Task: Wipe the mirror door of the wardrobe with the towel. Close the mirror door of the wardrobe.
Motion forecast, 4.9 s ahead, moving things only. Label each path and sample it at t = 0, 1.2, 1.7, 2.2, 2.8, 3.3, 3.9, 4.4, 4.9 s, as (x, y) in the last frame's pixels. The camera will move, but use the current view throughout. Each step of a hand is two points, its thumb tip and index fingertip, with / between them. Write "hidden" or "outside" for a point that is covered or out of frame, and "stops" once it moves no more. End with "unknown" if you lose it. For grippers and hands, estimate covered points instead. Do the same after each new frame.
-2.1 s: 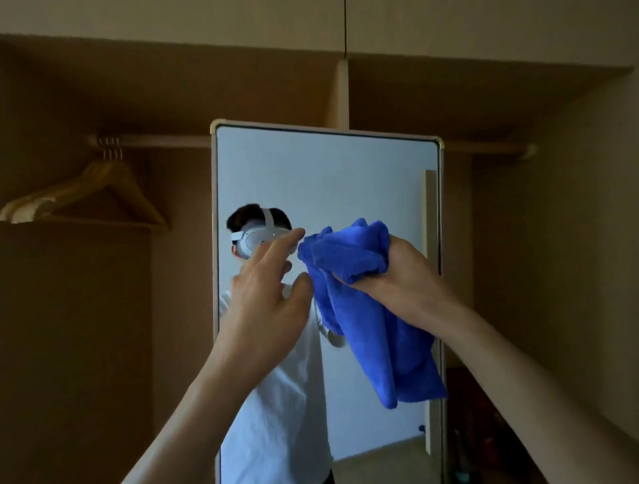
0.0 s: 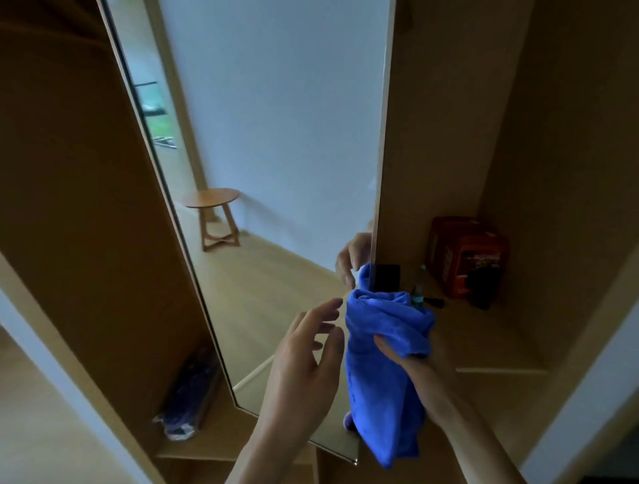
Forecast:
blue towel: hidden hidden hidden (243, 401) (268, 356) (270, 328) (278, 309) (282, 309) (273, 338)
framed mirror door: hidden (213, 203) (198, 202) (215, 197) (246, 187) (252, 179) (263, 174) stops

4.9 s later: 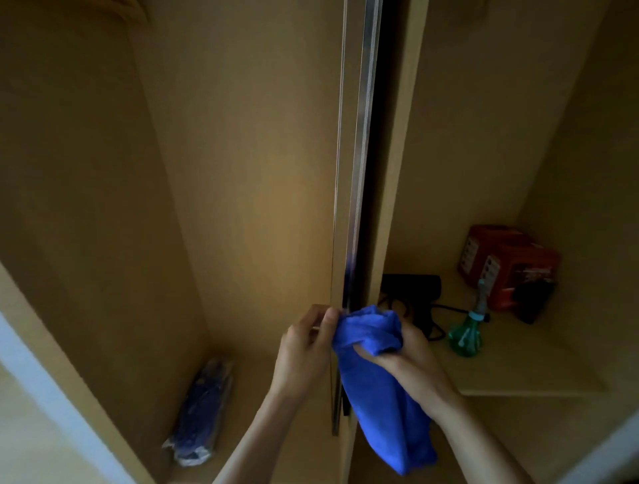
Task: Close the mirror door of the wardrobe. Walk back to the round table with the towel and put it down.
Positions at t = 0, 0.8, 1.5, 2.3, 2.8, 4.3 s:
blue towel: (379, 384) outside hidden hidden hidden hidden
left hand: (331, 308)/(344, 317) outside unknown
right hand: (350, 347)/(355, 316) outside unknown

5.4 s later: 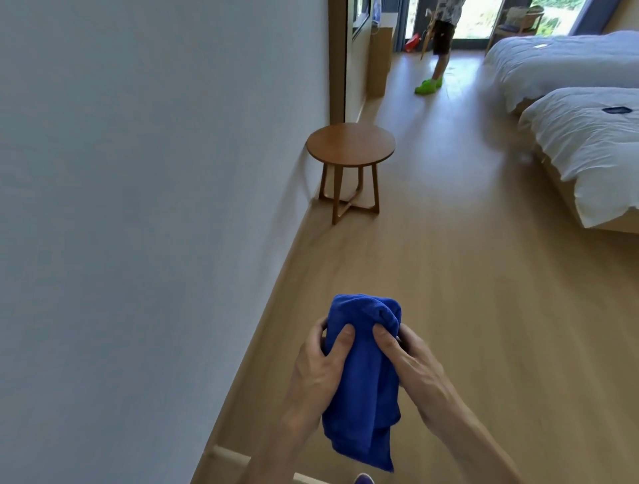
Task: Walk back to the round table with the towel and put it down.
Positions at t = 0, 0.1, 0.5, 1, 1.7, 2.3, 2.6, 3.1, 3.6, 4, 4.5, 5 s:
blue towel: (362, 377) (378, 360) (408, 289) (399, 216) (439, 160) (423, 132) (416, 121) (430, 107) (431, 102) (410, 91) (388, 90) (386, 88)
left hand: (351, 325)/(345, 317) (367, 308)/(359, 302) (402, 249)/(394, 251) (396, 186)/(393, 191) (433, 140)/(427, 145) (419, 116)/(415, 121) (412, 106)/(408, 113) (424, 95)/(420, 100) (423, 92)/(419, 96) (402, 82)/(400, 89) (377, 82)/(376, 89) (376, 80)/(372, 91)
right hand: (377, 325)/(366, 324) (392, 308)/(380, 308) (423, 251)/(413, 256) (414, 187)/(409, 195) (448, 136)/(442, 146) (431, 116)/(428, 121) (423, 104)/(420, 109) (434, 93)/(430, 98) (432, 92)/(430, 95) (411, 81)/(409, 84) (383, 83)/(385, 85) (376, 85)/(377, 87)

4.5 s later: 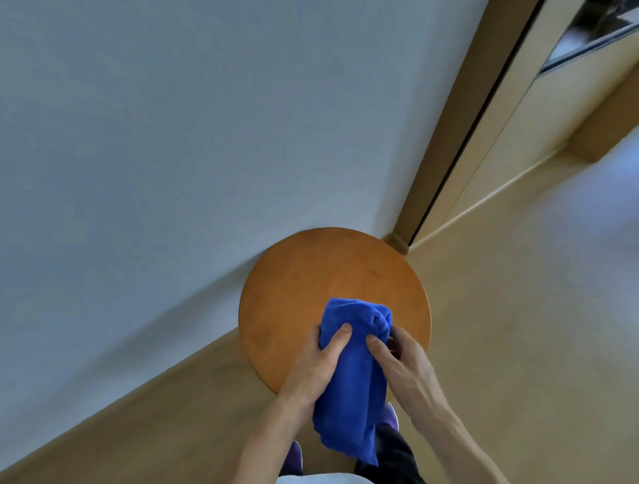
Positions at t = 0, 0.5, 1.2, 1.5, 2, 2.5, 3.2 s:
blue towel: (352, 377) (393, 332) (351, 323) (339, 317) (335, 314) stops
left hand: (349, 323)/(346, 329) (374, 295)/(360, 301) (319, 300)/(341, 303) (316, 304)/(305, 304) (322, 310)/(292, 304) (312, 304)/(299, 300) (323, 315)/(305, 305)
right hand: (370, 336)/(367, 345) (387, 295)/(384, 302) (344, 303)/(343, 300) (340, 299)/(340, 298) (347, 295)/(346, 281) (339, 286)/(340, 284) (338, 303)/(333, 290)

